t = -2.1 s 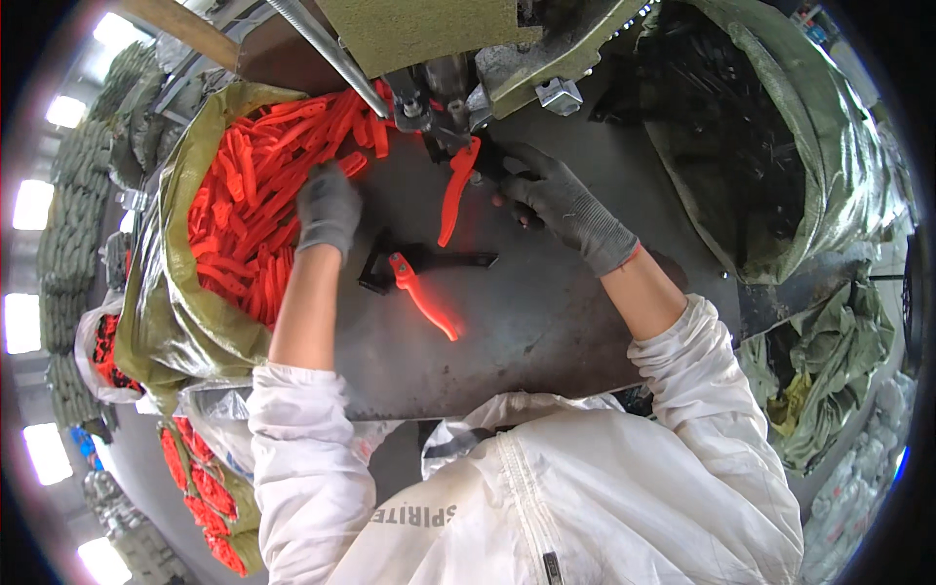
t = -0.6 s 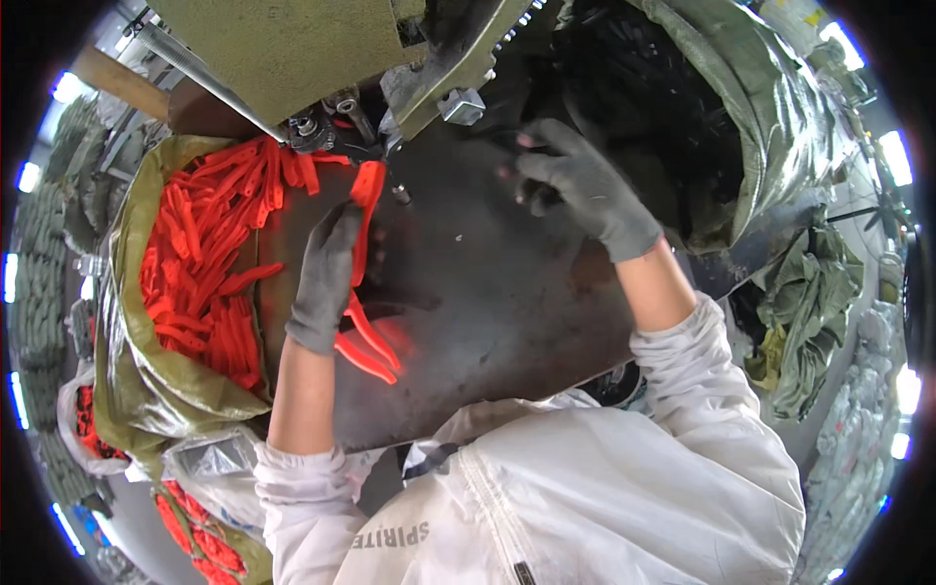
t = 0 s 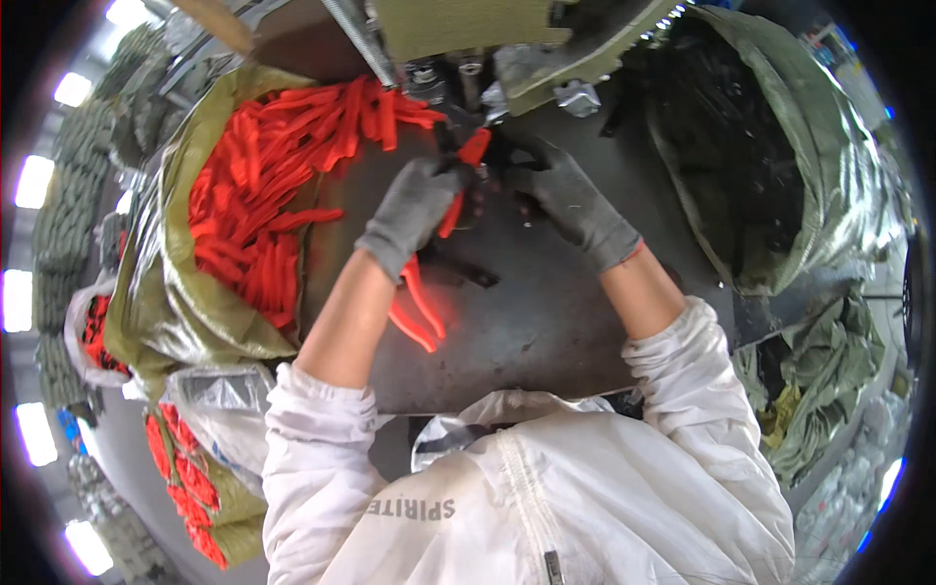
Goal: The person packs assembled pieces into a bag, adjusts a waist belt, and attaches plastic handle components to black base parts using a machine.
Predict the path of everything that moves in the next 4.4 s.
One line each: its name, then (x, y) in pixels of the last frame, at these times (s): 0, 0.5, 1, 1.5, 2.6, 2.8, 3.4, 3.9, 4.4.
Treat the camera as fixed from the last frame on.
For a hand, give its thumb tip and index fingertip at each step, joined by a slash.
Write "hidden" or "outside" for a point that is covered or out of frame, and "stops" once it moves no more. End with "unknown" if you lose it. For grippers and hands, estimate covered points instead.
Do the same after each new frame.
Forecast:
red plastic handle: (459, 183) (448, 183) (459, 202) hidden (402, 292) stops
black base part: (500, 154) (491, 150) (497, 167) hidden (424, 261) (424, 261) (424, 261) hidden hidden
red plastic handle: (307, 218) (303, 223) (428, 203) (440, 211) (453, 191) (441, 195) (464, 204) (411, 290) (411, 290)
black base part: hidden hidden hidden (627, 116) (512, 156) (504, 151) (497, 168) (450, 251) (450, 251)
red plastic handle: hidden hidden hidden hidden hidden hidden (338, 214) (437, 203) (457, 181)
black base part: hidden hidden hidden hidden hidden hidden hidden (719, 163) (556, 149)
left hand: (473, 167)/(483, 177) (303, 225)/(304, 206) (437, 205)/(439, 200) (442, 202)/(451, 210) (334, 208)/(327, 201) (272, 298)/(254, 291) (337, 244)/(341, 218) (440, 227)/(446, 215) (452, 169)/(463, 177)
right hand: (510, 179)/(496, 137) (501, 176)/(494, 151) (510, 196)/(503, 163) (638, 117)/(635, 109) (513, 180)/(501, 154) (503, 179)/(492, 159) (509, 197)/(500, 174) (704, 161)/(707, 164) (570, 185)/(583, 168)

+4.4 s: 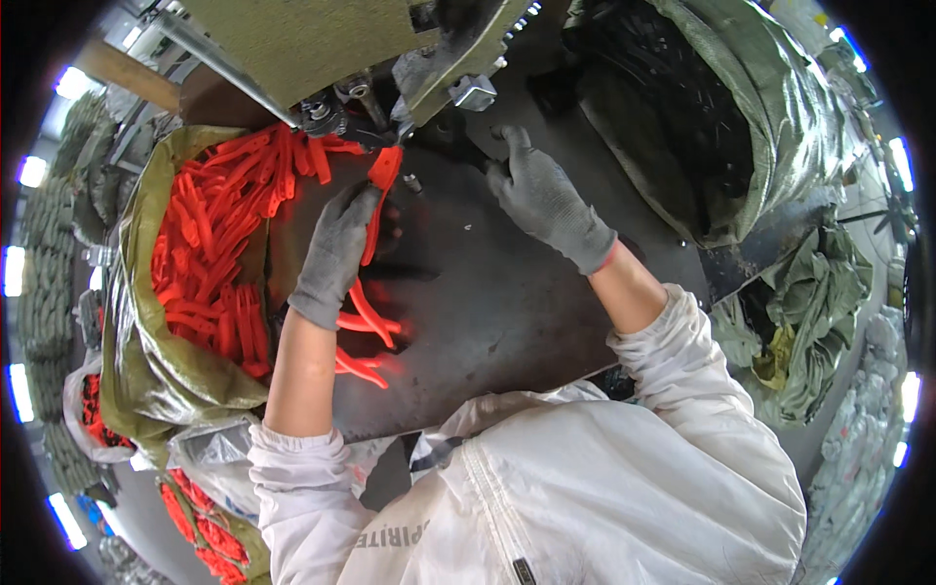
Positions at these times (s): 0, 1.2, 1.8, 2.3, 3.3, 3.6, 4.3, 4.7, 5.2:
red plastic handle: (376, 200) (385, 208) (411, 219) (399, 246) (377, 301) stops
black base part: (465, 146) (427, 166) (442, 179) (428, 215) (405, 288) (405, 288) (405, 288) hidden hidden
red plastic handle: hidden hidden (338, 215) (348, 232) (402, 200) (379, 206) (392, 213) (361, 265) (361, 265)
black base part: hidden hidden hidden (639, 151) (451, 160) (422, 163) (418, 183) (402, 244) (402, 244)
red plastic handle: hidden hidden hidden hidden hidden hidden (232, 302) (236, 270) (376, 219)
black base part: hidden hidden hidden hidden hidden hidden hidden (686, 66) (592, 108)
left hand: (374, 189)/(390, 194) (251, 322)/(230, 307) (346, 232)/(339, 224) (371, 237)/(378, 238) (320, 218)/(316, 216) (251, 328)/(241, 317) (239, 325)/(230, 312) (242, 287)/(226, 276) (381, 234)/(379, 226)
right hand: (497, 178)/(508, 158) (433, 185)/(427, 176) (444, 202)/(438, 198) (652, 187)/(666, 156) (446, 188)/(434, 159) (430, 191)/(425, 169) (436, 208)/(432, 193) (682, 73)/(691, 58) (603, 139)/(599, 113)

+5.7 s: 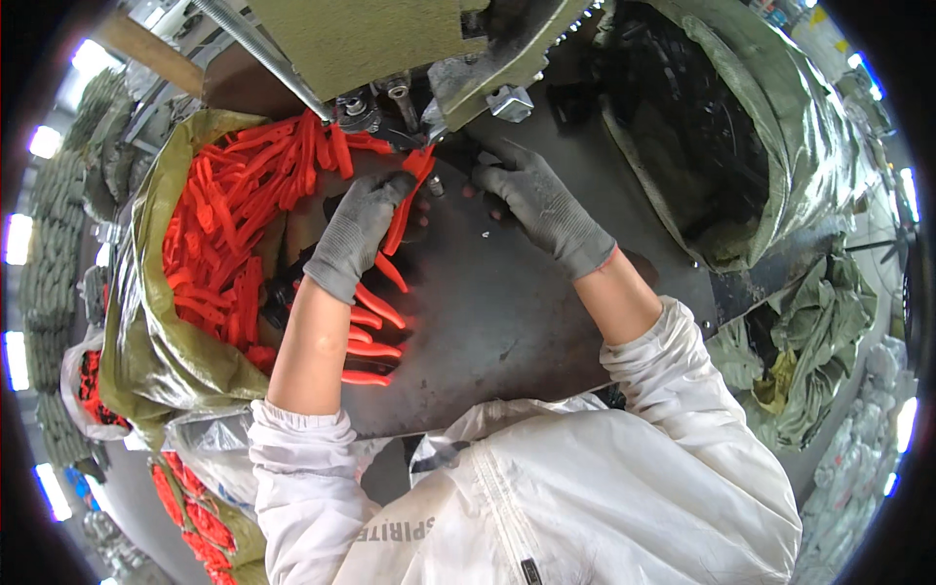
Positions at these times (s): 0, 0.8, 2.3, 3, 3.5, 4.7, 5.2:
red plastic handle: (405, 200) (396, 213) hidden hidden (336, 300) stops
black base part: (459, 154) (425, 179) hidden (382, 294) (382, 294) hidden hidden
black base part: hidden hidden (462, 152) (435, 167) (448, 165) hidden hidden
red plastic handle: hidden hidden hidden hidden hidden (385, 212) (403, 203)
black base part: hidden hidden hidden hidden hidden (558, 117) (449, 163)
left hand: (413, 175)/(426, 184) (246, 298)/(241, 283) (403, 180)/(416, 189) (405, 189)/(416, 194) (288, 212)/(268, 202) (391, 207)/(396, 207) (409, 178)/(418, 185)
right hand: (476, 175)/(466, 144) (450, 195)/(443, 185) (484, 173)/(474, 139) (449, 191)/(439, 154) (454, 192)/(445, 174) (562, 118)/(565, 93) (461, 191)/(450, 154)

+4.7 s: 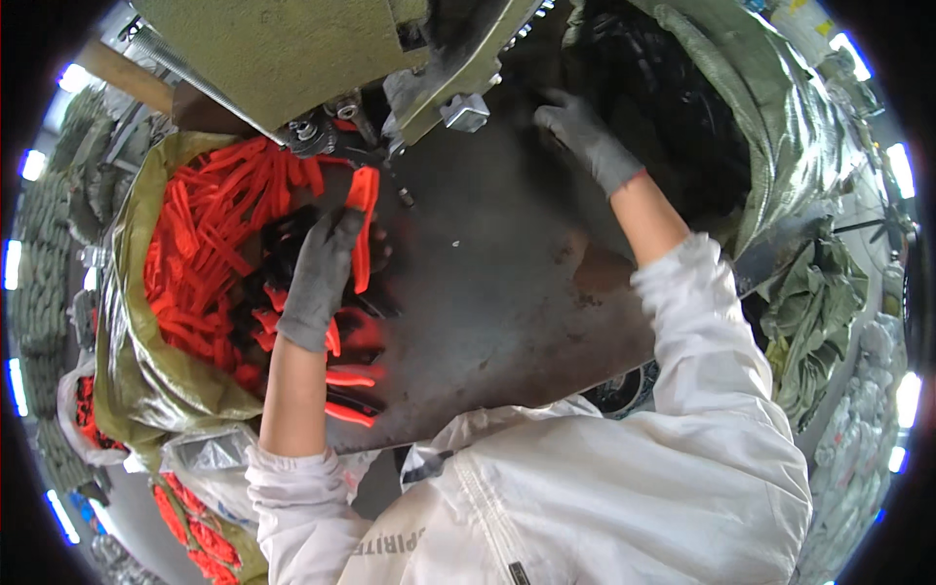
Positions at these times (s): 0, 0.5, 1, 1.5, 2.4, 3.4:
red plastic handle: (360, 224) (379, 212) (389, 219) (399, 229) hidden hidden
black base part: (535, 117) (416, 173) (408, 187) (425, 192) hidden hidden
red plastic handle: hidden hidden (187, 211) (234, 206) (348, 223) (372, 214)
black base part: hidden hidden hidden hidden (579, 91) (463, 166)
left hand: (364, 218)/(371, 217) (380, 189)/(391, 195) (227, 237)/(195, 227) (250, 226)/(243, 224) (350, 231)/(358, 241) (368, 199)/(384, 198)
right hand: (538, 117)/(542, 91) (432, 200)/(421, 161) (429, 207)/(423, 191) (436, 216)/(429, 203) (593, 103)/(614, 73) (494, 171)/(483, 137)

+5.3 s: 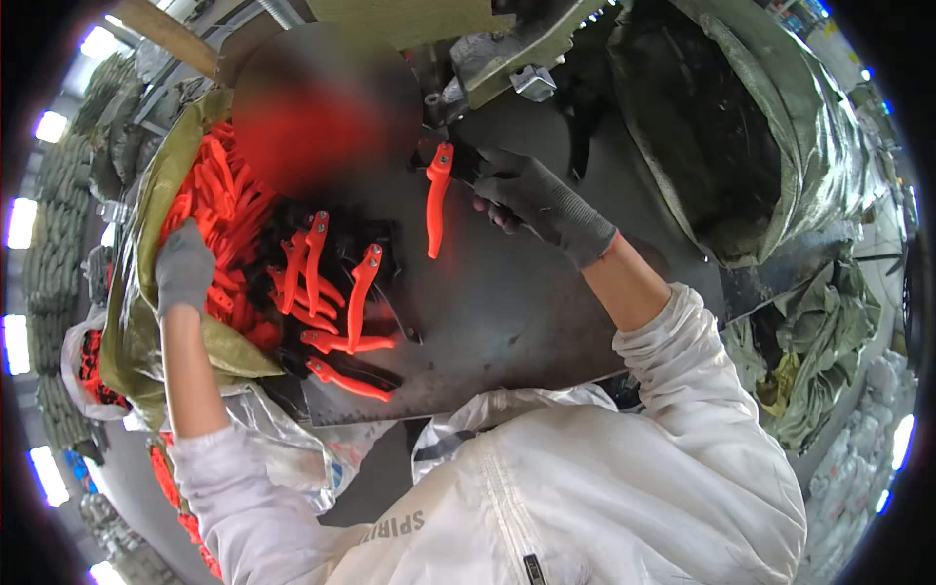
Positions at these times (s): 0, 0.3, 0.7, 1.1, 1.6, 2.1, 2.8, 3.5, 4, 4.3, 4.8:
red plastic handle: (436, 200) (411, 204) (396, 287) (396, 287) (396, 287) (396, 287) (396, 287) (396, 287) (396, 287) (396, 287) hidden
black base part: (467, 164) (455, 159) (444, 196) (434, 228) (423, 268) (423, 268) hidden hidden hidden hidden hidden
red plastic handle: (180, 216) (389, 176) (409, 189) (415, 177) (416, 192) (438, 199) (388, 289) stops
black base part: (582, 124) (582, 124) (524, 129) (461, 141) (461, 153) (472, 163) (434, 262) (434, 262) (434, 262) (434, 262) hidden
red plastic handle: hidden hidden hidden hidden hidden (215, 229) (422, 180) (414, 177) (422, 184) (429, 195) (427, 185)
black base part: hidden hidden hidden hidden hidden hidden (718, 100) (459, 142) (461, 151) (459, 158) (469, 170)
red plastic handle: hidden hidden hidden hidden hidden hidden hidden hidden hidden (313, 117) (410, 181)
left hand: (196, 244)/(189, 225) (380, 198)/(374, 194) (412, 175)/(425, 179) (426, 152)/(438, 165) (204, 267)/(184, 261) (224, 249)/(203, 239) (423, 184)/(427, 193) (427, 154)/(436, 166) (313, 135)/(304, 135) (314, 139)/(306, 131) (419, 216)/(437, 182)
right hand: (476, 187)/(471, 161) (463, 197)/(455, 171) (537, 136)/(528, 119) (474, 169)/(462, 142) (466, 176)/(459, 160) (482, 190)/(473, 161) (722, 109)/(733, 93) (472, 164)/(462, 135) (472, 176)/(463, 148) (469, 178)/(462, 154) (466, 190)/(459, 171)

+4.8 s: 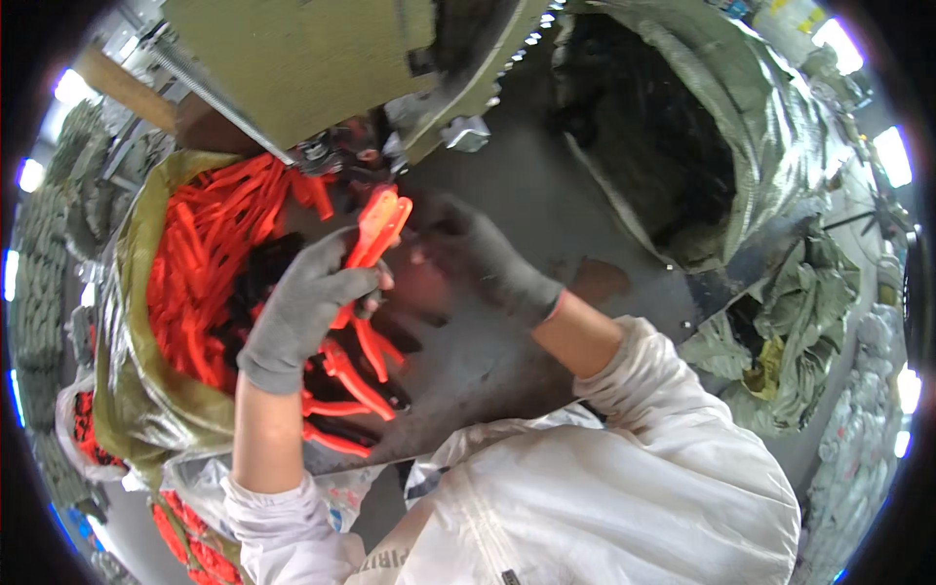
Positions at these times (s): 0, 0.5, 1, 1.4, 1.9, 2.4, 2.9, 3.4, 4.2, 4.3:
red plastic handle: (383, 241) (387, 332) stops
black base part: (424, 219) (408, 326) stops
red plastic handle: (364, 244) (363, 226) (379, 232) (387, 241) (372, 249) (393, 296) hidden hidden (354, 282) (354, 282)
black base part: hidden (558, 141) (425, 186) (420, 201) (405, 208) (426, 232) hidden hidden (406, 277) (406, 277)
red plastic handle: hidden hidden hidden hidden (169, 313) (398, 224) (367, 230) (378, 234) (383, 238) (379, 250)
black base part: hidden hidden hidden hidden hidden hidden (681, 220) (434, 183) (417, 201) (413, 214)
left hand: (375, 278)/(391, 240) (381, 237)/(382, 239) (382, 212)/(395, 218) (290, 219)/(286, 215) (185, 331)/(164, 324) (397, 239)/(409, 243) (366, 231)/(375, 231) (381, 216)/(392, 219) (216, 292)/(214, 288) (211, 290)/(209, 282)
right hand: (421, 242)/(414, 223) (581, 128)/(561, 106) (441, 211)/(429, 177) (431, 227)/(419, 214) (419, 234)/(410, 217) (412, 246)/(401, 232) (670, 233)/(674, 222) (454, 197)/(438, 174) (426, 220)/(416, 204) (427, 230)/(418, 211)

